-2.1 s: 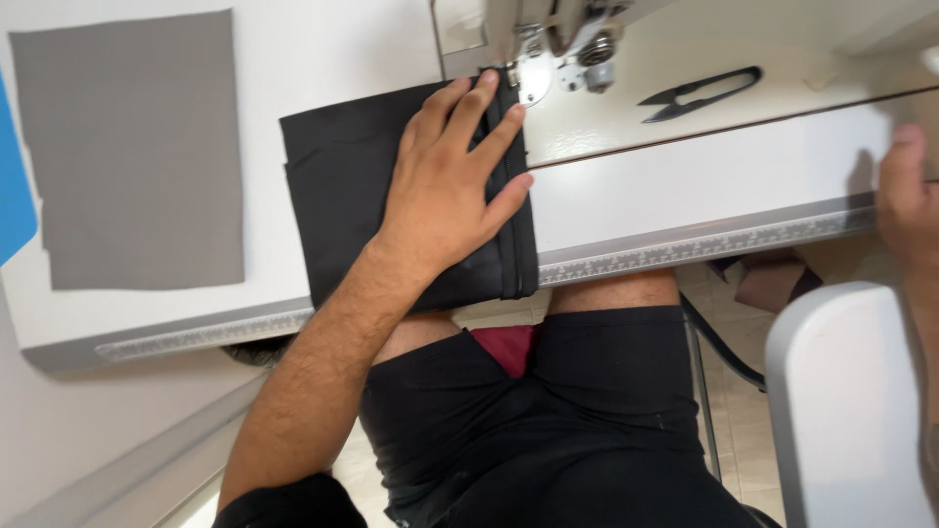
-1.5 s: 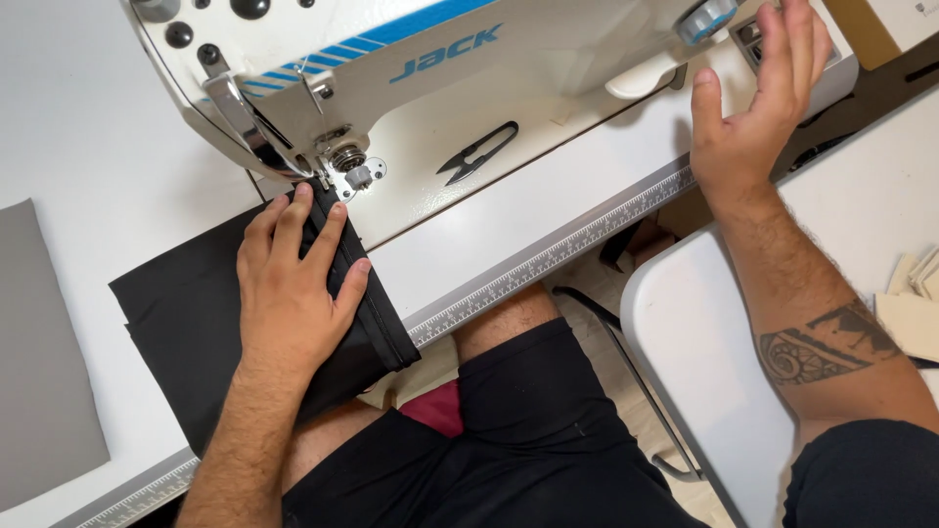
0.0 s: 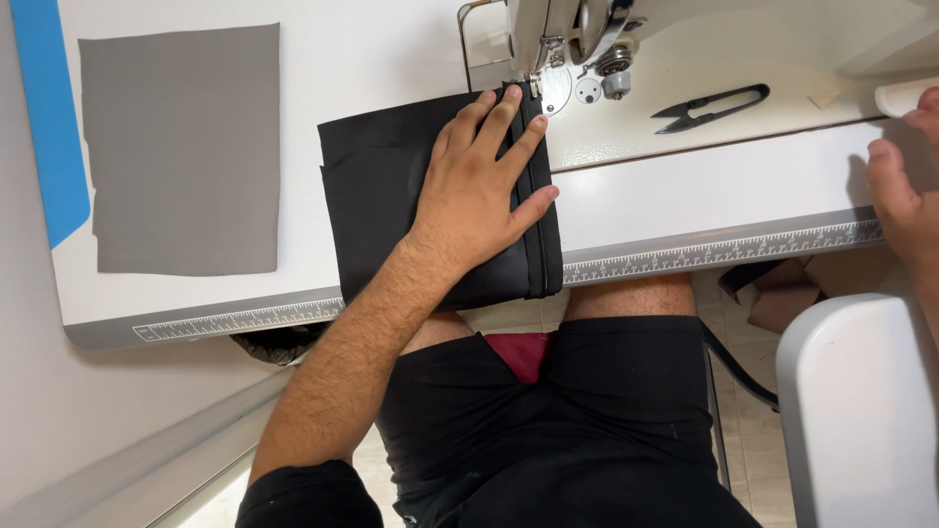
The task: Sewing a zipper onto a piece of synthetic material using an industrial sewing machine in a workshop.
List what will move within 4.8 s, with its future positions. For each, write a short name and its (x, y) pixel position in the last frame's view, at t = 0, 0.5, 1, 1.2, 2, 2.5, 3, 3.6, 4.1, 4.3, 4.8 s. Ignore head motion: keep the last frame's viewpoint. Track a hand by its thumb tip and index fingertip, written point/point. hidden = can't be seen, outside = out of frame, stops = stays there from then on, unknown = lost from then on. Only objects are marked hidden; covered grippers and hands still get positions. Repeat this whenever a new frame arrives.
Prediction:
black fabric panel with zipper and silver backing: (437, 202) (436, 200) (442, 195) (441, 192) (437, 182) (436, 168) (438, 162) (436, 149) (436, 133) (436, 129) (430, 101)
left hand: (555, 188)/(540, 119) (556, 183)/(539, 118) (547, 209)/(527, 128) (546, 211)/(525, 125) (544, 199)/(516, 118) (547, 192)/(524, 112) (546, 203)/(524, 132) (547, 184)/(522, 105) (551, 207)/(527, 133) (548, 206)/(527, 131) (543, 178)/(520, 100)

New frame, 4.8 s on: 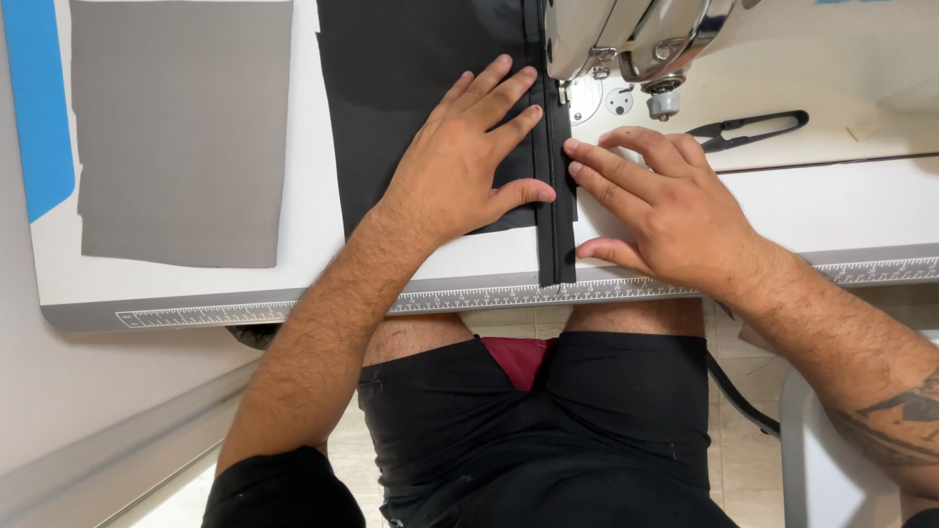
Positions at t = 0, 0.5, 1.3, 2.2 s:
black fabric panel with zipper and silver backing: (446, 106) (449, 100) (443, 84) (450, 80)
left hand: (558, 195)/(541, 111) (536, 203)/(539, 141) (551, 189)/(544, 128) (565, 226)/(549, 168)
right hand: (573, 254)/(576, 161) (581, 264)/(579, 186) (578, 259)/(573, 166) (582, 273)/(579, 196)

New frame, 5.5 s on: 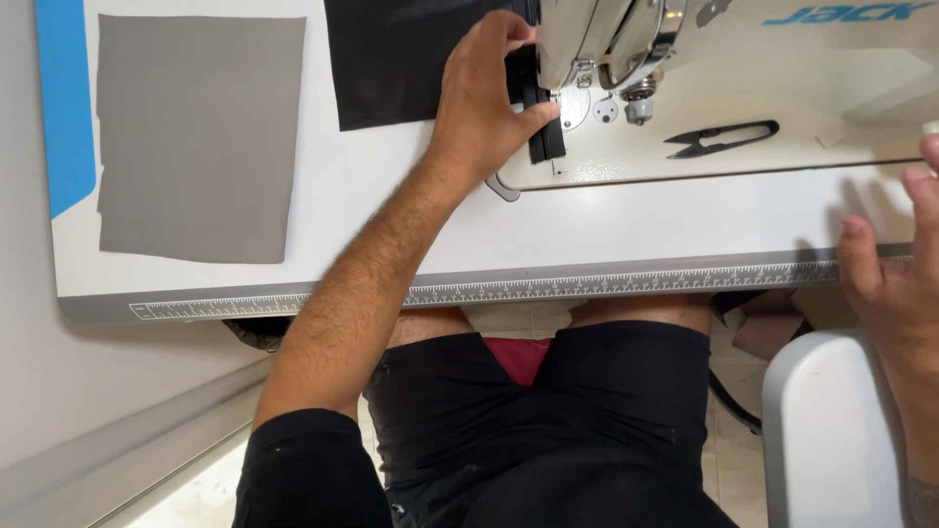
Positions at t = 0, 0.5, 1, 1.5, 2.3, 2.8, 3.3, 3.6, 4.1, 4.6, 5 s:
black fabric panel with zipper and silver backing: (425, 51) (386, 48) (369, 107) (360, 117) (363, 161) (408, 277) (416, 312) (418, 314) (414, 306) stops
black thread snips: (723, 138) (711, 143) (537, 229) (514, 228) (522, 251) (564, 292) (558, 328) (552, 324) (541, 208) (496, 177) (699, 114)
left hand: (559, 110)/(532, 43) (471, 134)/(488, 97) (489, 191)/(483, 171) (479, 202)/(478, 196) (468, 267)/(463, 256) (491, 288)/(481, 230) (503, 200)/(487, 201) (501, 192)/(503, 163) (497, 154)/(488, 134) (490, 145)/(480, 126) (456, 114)/(443, 101)
right hand: (849, 207)/(893, 163) (722, 161)/(721, 124) (543, 204)/(520, 237) (508, 202)/(493, 230) (510, 226)/(497, 251) (529, 305)/(544, 303) (526, 334)/(540, 336) (520, 333)/(533, 335) (517, 203)/(528, 215) (486, 171)/(508, 203) (683, 110)/(701, 87)

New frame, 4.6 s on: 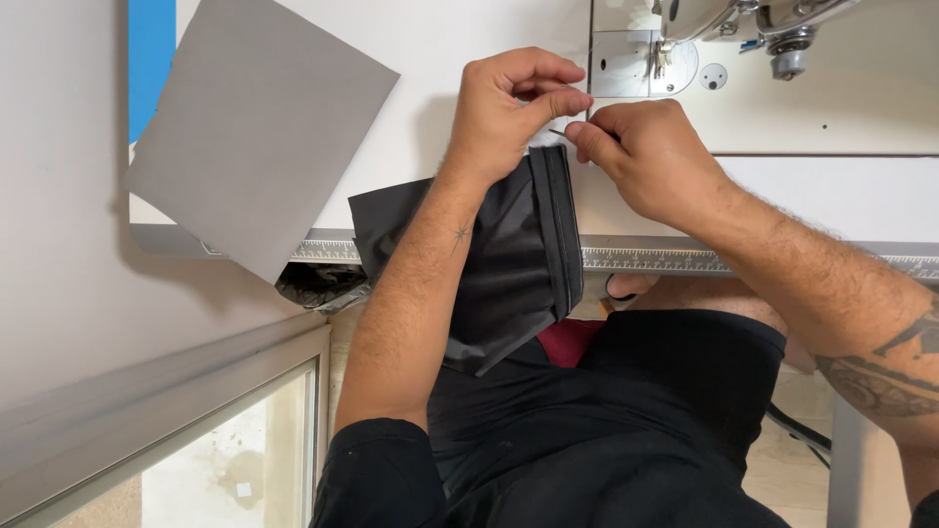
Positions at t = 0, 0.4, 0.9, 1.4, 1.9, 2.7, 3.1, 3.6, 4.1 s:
black fabric panel with zipper and silver backing: (481, 261) (481, 261) (473, 271) (570, 285) (580, 312) (586, 437) (470, 406) (538, 306) (485, 282)
grey rectangular fabric piece: (258, 132) (258, 132) (258, 132) (258, 132) (258, 132) (277, 127) (480, 218) (533, 229) hidden
black thread snips: (580, 138) (808, 85) (833, 75) stops
left hand: (587, 99)/(579, 78) (553, 64)/(541, 49) (551, 68)/(543, 58) (397, 320)/(402, 275) (558, 403)/(541, 391) (234, 258)/(271, 247) (477, 358)/(496, 350) (517, 330)/(502, 276) (475, 294)/(433, 334)
right hand: (572, 129)/(587, 167) (791, 80)/(820, 54) (600, 308)/(557, 267) (697, 289)/(713, 264) (682, 369)/(679, 325) (696, 488)/(667, 460) (558, 365)/(561, 345) (580, 272)/(591, 262) (562, 346)/(560, 331)

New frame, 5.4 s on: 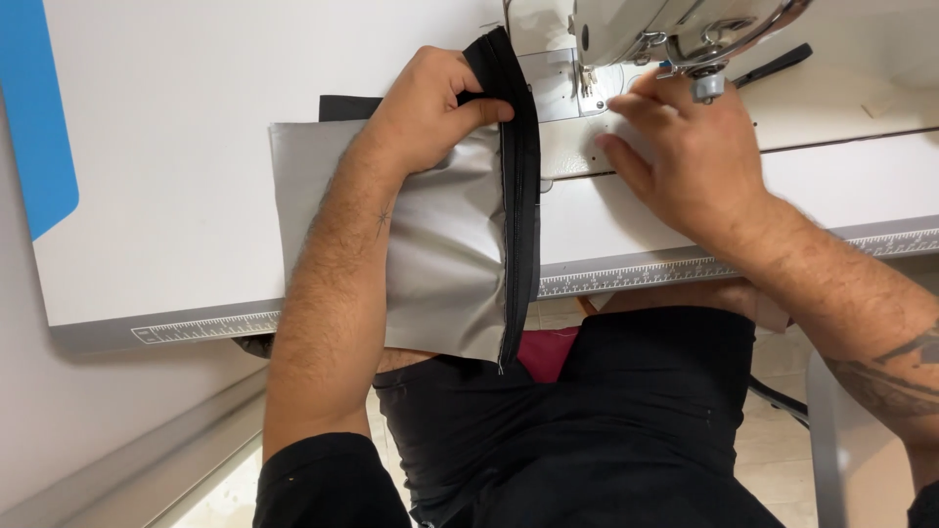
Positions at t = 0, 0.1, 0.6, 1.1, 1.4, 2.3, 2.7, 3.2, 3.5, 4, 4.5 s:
black fabric panel with zipper and silver backing: (418, 235) (416, 235) (411, 237) (455, 259) (460, 249) (463, 241) (472, 232) (472, 227) (473, 224) (473, 221) (477, 217)
grey rectangular fabric piece: (349, 107) (345, 109) (346, 109) (391, 133) (389, 133) (397, 127) (414, 114) (422, 99) (419, 96) stops
left hand: (513, 115)/(516, 112) (513, 116)/(518, 111) (509, 115)/(511, 115) (549, 139)/(519, 142) (535, 137)/(525, 136) (542, 114)/(528, 125) (552, 102)/(540, 116) (553, 87)/(542, 98) (555, 84)/(543, 89) (558, 77)/(543, 88) (523, 107)/(523, 75)
right hand: (602, 142)/(610, 113) (580, 173)/(578, 141) (611, 131)/(616, 110) (571, 223)/(562, 185) (570, 222)/(563, 181) (589, 194)/(569, 171) (603, 185)/(594, 173) (596, 184)/(588, 157) (595, 181)/(588, 151) (593, 177)/(589, 144) (592, 181)/(591, 153)

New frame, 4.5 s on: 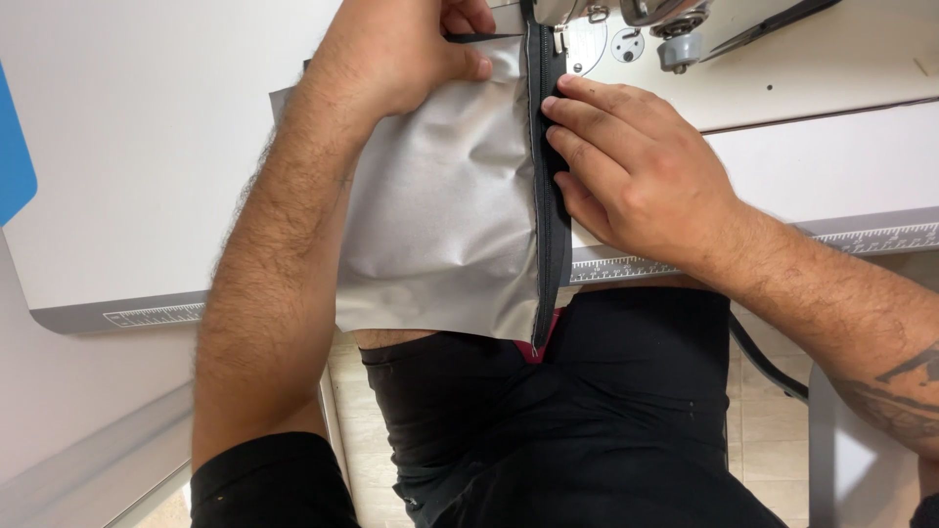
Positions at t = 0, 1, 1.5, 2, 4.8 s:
left hand: (490, 73)/(488, 34) (541, 49)/(516, 25) (542, 46)/(525, 34) (542, 53)/(525, 37) (536, 46)/(529, 34)
right hand: (555, 164)/(554, 131) (750, 247)/(779, 211) unknown

